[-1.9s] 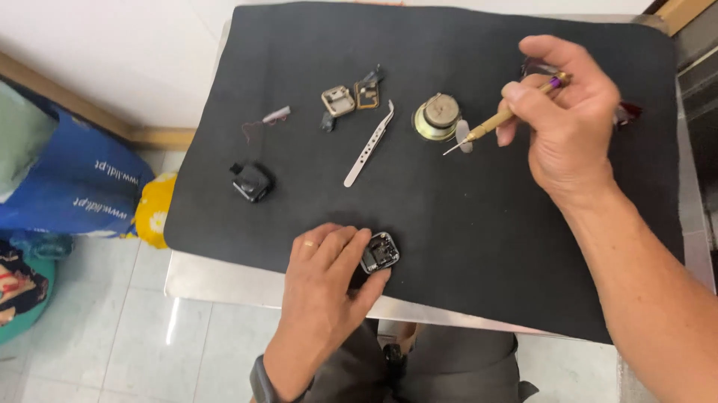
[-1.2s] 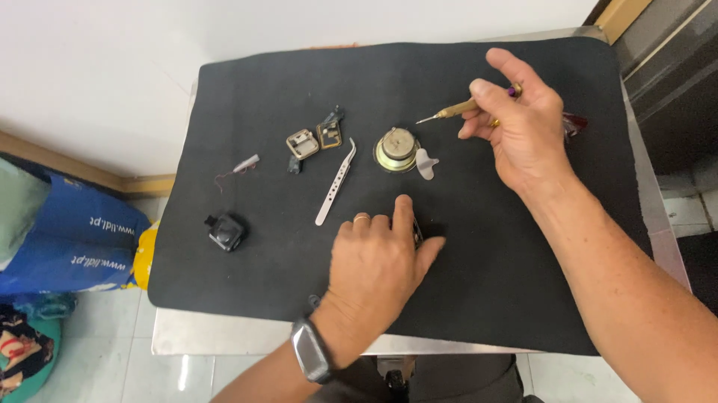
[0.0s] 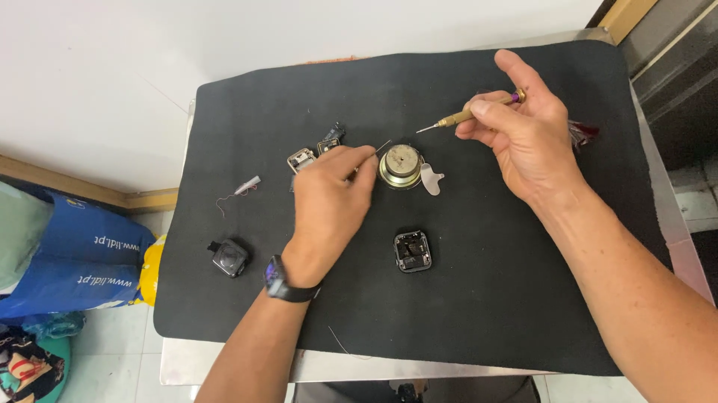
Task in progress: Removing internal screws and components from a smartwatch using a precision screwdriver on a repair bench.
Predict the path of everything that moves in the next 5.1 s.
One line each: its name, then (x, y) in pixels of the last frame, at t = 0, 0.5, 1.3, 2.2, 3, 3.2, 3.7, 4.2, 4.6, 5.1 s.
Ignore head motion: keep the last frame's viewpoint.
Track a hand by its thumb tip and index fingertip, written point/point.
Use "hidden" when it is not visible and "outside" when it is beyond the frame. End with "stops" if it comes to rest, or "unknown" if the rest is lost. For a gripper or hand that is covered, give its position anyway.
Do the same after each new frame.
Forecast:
gold precision screwdriver: (471, 113) (505, 189) (487, 214) (483, 215) (481, 247) (473, 243) (473, 228) stops
thin metal pin: (380, 149) (387, 175) (413, 185) (409, 184) (418, 193) (407, 186) stops
left hand: (368, 159)/(371, 176) (382, 176)/(386, 168) (392, 185)/(403, 192) (387, 183)/(401, 182) (406, 202)/(414, 182) (399, 192)/(407, 178) (398, 202)/(410, 190) (390, 196)/(406, 181) (375, 178)/(393, 163) (403, 199)/(412, 171)
right hand: (477, 103)/(499, 56) (453, 143)/(438, 133) (434, 182)/(423, 187) (432, 180)/(422, 184) (425, 191)/(416, 208) (415, 187)/(406, 200) (419, 180)/(409, 180) (425, 186)/(416, 181) (426, 183)/(417, 177) (422, 179)/(413, 182)

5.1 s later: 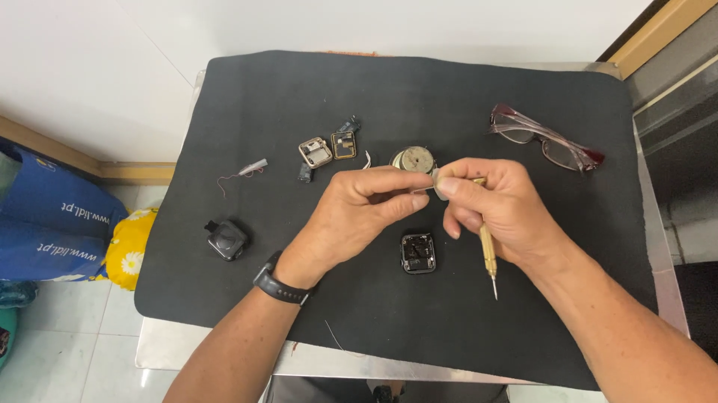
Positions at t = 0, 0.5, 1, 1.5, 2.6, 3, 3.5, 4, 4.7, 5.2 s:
gold precision screwdriver: (486, 240) (482, 252) (472, 244) (476, 242) (479, 202) (479, 201) (478, 196) (473, 239) stops
thin metal pin: (424, 188) (431, 189) (418, 196) (417, 193) hidden hidden hidden hidden (415, 251) (415, 250)
left hand: (421, 201)/(434, 174) (422, 197)/(436, 184) (408, 204)/(425, 194) (404, 199)/(412, 196) (397, 237)/(377, 260) (393, 234)/(376, 260) (389, 254)/(392, 237) (410, 258)/(411, 238) (414, 260)/(416, 259) (418, 270)/(416, 267)
right hand: (440, 184)/(429, 185) (432, 191)/(418, 193) (428, 200)/(420, 193) (433, 200)/(425, 197) (453, 154)/(443, 154) (455, 154)/(443, 155) (473, 150)/(445, 134) (440, 248)/(417, 237) (429, 231)/(432, 245) (425, 231)/(429, 243)

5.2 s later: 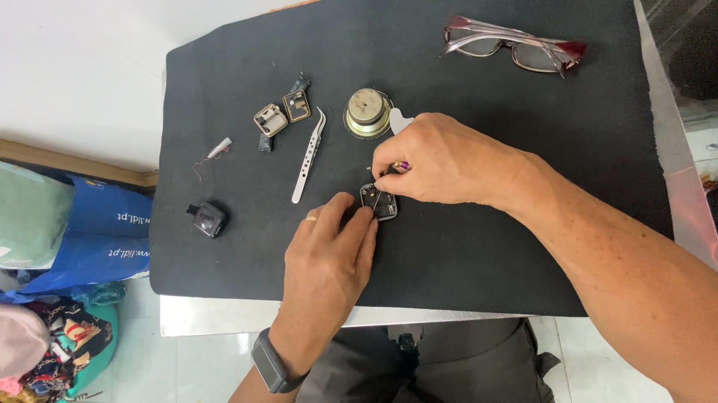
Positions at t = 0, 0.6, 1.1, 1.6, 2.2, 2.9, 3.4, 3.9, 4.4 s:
gold precision screwdriver: (438, 181) (439, 181) (449, 182) (449, 182) (448, 181) (449, 179) (446, 149) (447, 143) (450, 140)
curved silver tweezers: (310, 156) (310, 156) (310, 156) (310, 156) (310, 156) (310, 156) (310, 156) (285, 173) (321, 193)
thin metal pin: (377, 199) (373, 194) (375, 184) (374, 186) (381, 191) hidden hidden hidden hidden
left hand: (370, 219)/(369, 217) (362, 218)/(361, 207) (360, 186)/(369, 165) (358, 186)/(370, 179) (360, 188)/(371, 183) (345, 182)/(358, 175) (291, 175)/(285, 159) (280, 185)/(288, 186) (318, 186)/(340, 186)
right hand: (383, 179)/(392, 190) (388, 175)/(367, 183) (392, 172)/(376, 185) (389, 170)/(382, 186) (388, 171)/(384, 186) (390, 156)/(375, 165) (396, 97)/(383, 93) (403, 97)/(394, 109) (407, 93)/(395, 103)

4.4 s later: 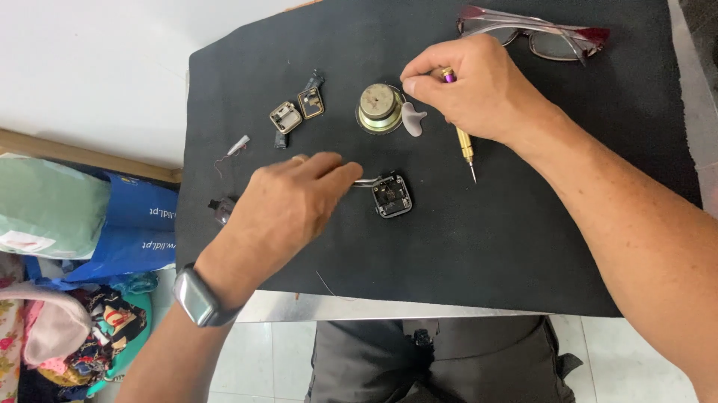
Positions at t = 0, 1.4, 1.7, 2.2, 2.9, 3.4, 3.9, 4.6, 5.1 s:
gold precision screwdriver: (461, 130) (463, 129) (463, 127) (464, 127) (461, 129) (459, 129) (462, 123) (439, 118) (399, 161)
open black smartwatch body: (392, 196) (392, 196) (392, 196) (392, 196) (392, 196) (386, 195) (391, 194) (404, 192) (410, 191)
curved silver tweezers: (331, 185) (325, 178) (325, 206) (327, 224) (325, 191) (317, 190) (305, 178) (297, 179) (297, 179)
thin metal pin: hidden (384, 188) (378, 200) (384, 216) (383, 184) (378, 188) (385, 188) stops
left hand: (328, 178)/(349, 178) (313, 178)/(334, 183) (331, 212)/(323, 224) (355, 224)/(327, 252) (357, 196)/(343, 215) (339, 191)/(302, 210) (316, 176)/(304, 172) (402, 210)/(386, 160) (392, 210)/(390, 167)
right hand: (416, 83)/(405, 94) (411, 84)/(402, 90) (411, 83)/(402, 91) (415, 84)/(404, 94) (410, 82)/(404, 94) (408, 85)/(401, 95) (415, 71)/(405, 76) (432, 112)/(395, 85) (392, 153)/(373, 134)

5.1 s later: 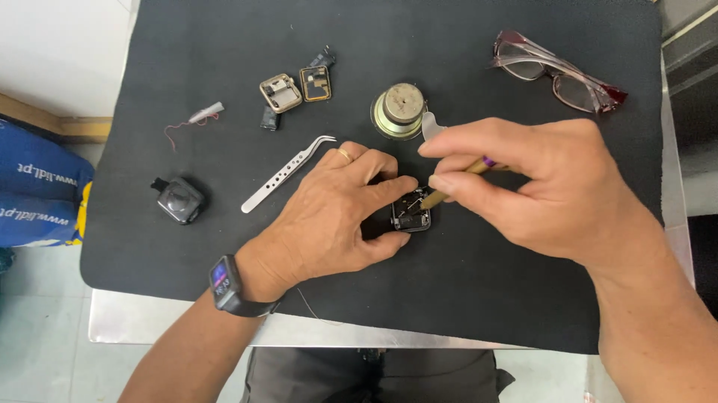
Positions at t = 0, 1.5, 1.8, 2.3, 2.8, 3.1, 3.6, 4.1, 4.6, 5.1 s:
gold precision screwdriver: (452, 186) (444, 175) (440, 184) (440, 183) (444, 186) (438, 185) (435, 180) (435, 190) (433, 186) (427, 185)
right hand: (440, 173)/(430, 148) (431, 160)/(430, 149) (425, 167)/(426, 159) (426, 168)/(430, 162) (429, 165)/(433, 165) (421, 171)/(425, 165) (425, 164)/(429, 163) (421, 172)/(424, 174) stops

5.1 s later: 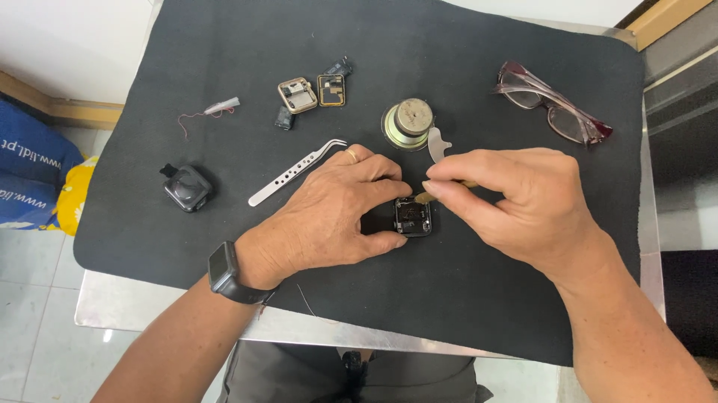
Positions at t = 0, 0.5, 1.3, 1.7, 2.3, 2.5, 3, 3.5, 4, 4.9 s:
curved silver tweezers: (295, 171) (295, 171) (295, 171) (305, 168) (354, 205) (365, 211) (358, 210) (365, 211) (370, 212) (374, 217)
left hand: (404, 239)/(410, 191) (403, 238)/(409, 192) (404, 238)/(409, 193) (333, 188)/(331, 158) (358, 205)/(372, 194) (383, 201)/(385, 200) (378, 209)/(395, 201) (374, 205)/(389, 201) (374, 208)/(383, 208) (375, 213)/(387, 208)
right hand: (431, 177)/(436, 176) (429, 179)/(434, 184) (428, 173)/(432, 174) (427, 178)/(433, 180) (427, 181)/(438, 190) (428, 182)/(438, 190) (429, 178)/(441, 187) (428, 180)/(441, 188) (429, 183)/(439, 188) (475, 148)/(475, 169)

